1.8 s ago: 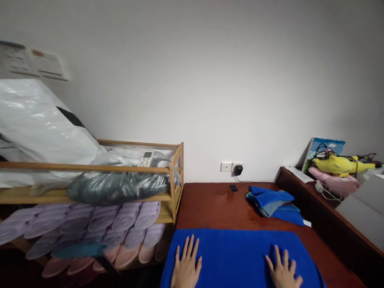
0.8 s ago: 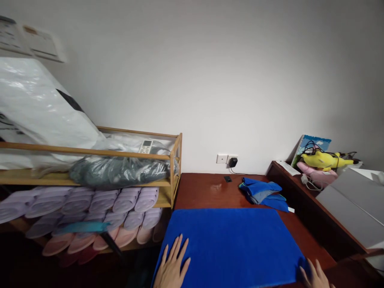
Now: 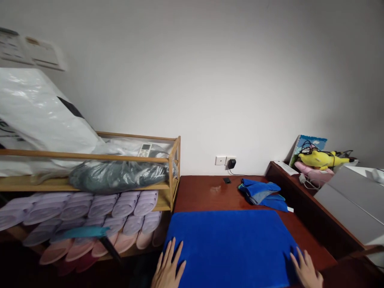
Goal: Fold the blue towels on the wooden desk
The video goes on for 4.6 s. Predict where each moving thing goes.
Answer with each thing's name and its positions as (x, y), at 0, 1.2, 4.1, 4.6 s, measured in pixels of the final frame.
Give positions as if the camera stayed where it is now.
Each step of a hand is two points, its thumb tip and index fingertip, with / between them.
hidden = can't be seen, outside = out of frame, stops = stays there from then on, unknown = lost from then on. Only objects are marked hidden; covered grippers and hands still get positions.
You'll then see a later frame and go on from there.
blue towel: (231, 247) (231, 247) (228, 246) (215, 223)
left hand: (183, 262)/(182, 243) (187, 268)/(186, 247) (219, 198)/(217, 197) (184, 185)/(186, 181)

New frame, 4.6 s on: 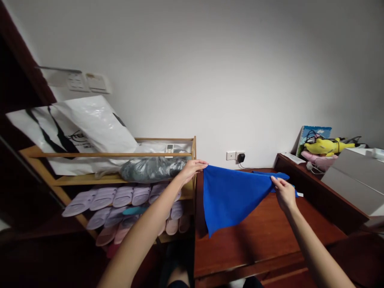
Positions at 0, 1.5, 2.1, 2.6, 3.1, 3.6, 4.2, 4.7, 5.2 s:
blue towel: (233, 194) (227, 197) (230, 214) (227, 247) (225, 228) (223, 216) stops
left hand: (208, 166)/(208, 165) (201, 174)/(198, 175) (186, 204)/(181, 209) (198, 209)/(194, 209) unknown
right hand: (272, 178)/(273, 183) (265, 176)/(264, 174) (287, 198)/(287, 196) (261, 198)/(264, 201) (243, 195)/(243, 196) (217, 209)/(217, 200) (225, 205)/(229, 196) (222, 224)/(226, 214) (233, 238)/(238, 227)

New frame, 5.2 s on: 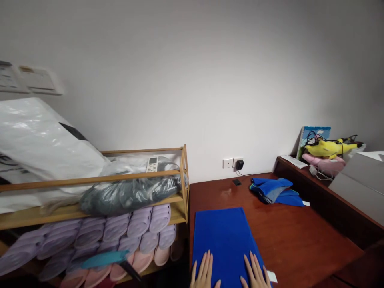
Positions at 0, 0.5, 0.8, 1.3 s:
blue towel: (225, 248) (224, 232) (220, 221) (215, 208)
left hand: (216, 280)/(214, 257) (224, 257)/(223, 238) (218, 245)/(216, 230) (212, 224)/(212, 211)
right hand: (241, 275)/(245, 257) (230, 252)/(236, 236) (225, 242)/(232, 228) (218, 222)/(225, 212)

